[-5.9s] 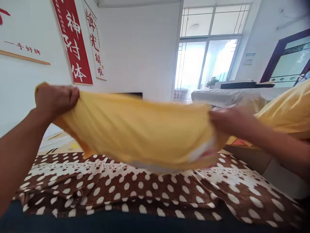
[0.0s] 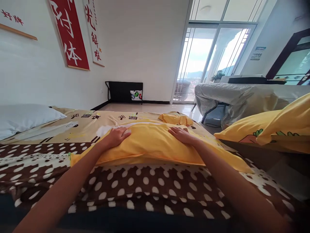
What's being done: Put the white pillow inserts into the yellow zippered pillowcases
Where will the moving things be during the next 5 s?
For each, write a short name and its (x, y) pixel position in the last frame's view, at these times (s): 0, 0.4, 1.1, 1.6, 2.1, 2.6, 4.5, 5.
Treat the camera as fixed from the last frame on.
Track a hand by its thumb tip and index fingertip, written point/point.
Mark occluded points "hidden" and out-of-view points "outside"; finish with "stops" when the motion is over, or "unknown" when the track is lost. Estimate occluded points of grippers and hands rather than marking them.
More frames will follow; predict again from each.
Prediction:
yellow zippered pillowcase: (153, 144) (150, 153) (151, 143) (152, 148) (150, 166) (158, 127) (143, 142) (133, 152)
white pillow insert: hidden (147, 130) hidden hidden (150, 136) (147, 134) (141, 131) (131, 135)
left hand: (128, 132)/(128, 129) (122, 135)/(117, 138) (128, 123)/(127, 126) (125, 120)/(118, 124) (125, 129)/(125, 131) (114, 113)/(116, 110) (73, 119)/(73, 122) (83, 132)/(83, 140)
right hand: (169, 128)/(169, 128) (175, 138)/(178, 139) (171, 129)/(172, 132) (180, 123)/(181, 128) (181, 134)/(179, 135) (186, 123)/(182, 121) (199, 134)/(196, 136) (171, 136)/(168, 138)

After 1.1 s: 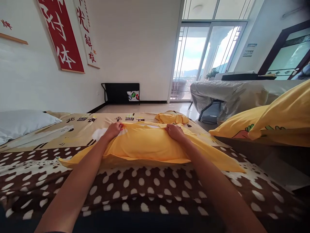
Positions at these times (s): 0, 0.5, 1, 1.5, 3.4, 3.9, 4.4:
yellow zippered pillowcase: (146, 144) (147, 149) (145, 167) (151, 128) (136, 144) (129, 154) (131, 136)
white pillow insert: hidden hidden (144, 137) (141, 135) (133, 133) (126, 137) (123, 132)
left hand: (122, 125)/(122, 128) (118, 123)/(111, 127) (119, 132)/(120, 133) (106, 117)/(109, 113) (64, 124)/(64, 127) (77, 136)/(78, 145) (148, 136)/(149, 139)
right hand: (166, 128)/(167, 131) (173, 123)/(175, 127) (174, 133)/(173, 135) (178, 123)/(175, 121) (191, 133)/(188, 134) (165, 136)/(163, 138) (159, 124)/(157, 126)

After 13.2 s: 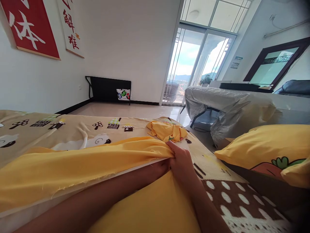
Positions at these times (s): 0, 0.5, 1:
white pillow insert: (44, 210) (123, 195) (123, 196)
left hand: (163, 162)/(171, 156) (169, 167)/(175, 155) (168, 165)/(175, 151)

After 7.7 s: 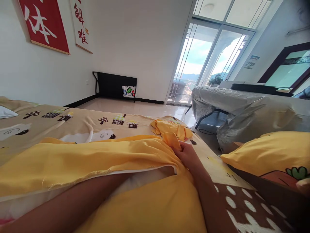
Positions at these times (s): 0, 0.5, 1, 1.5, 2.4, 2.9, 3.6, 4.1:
yellow zippered pillowcase: (116, 181) (117, 177) (116, 170) (111, 171) (139, 218) (131, 229) (120, 229) (125, 209)
right hand: (167, 149)/(167, 148) (167, 153)/(171, 157) (171, 147)/(171, 147) (178, 142)/(177, 142) (269, 126)/(241, 126) (272, 139)/(238, 133) (291, 227)/(222, 163) (245, 189)/(238, 197)

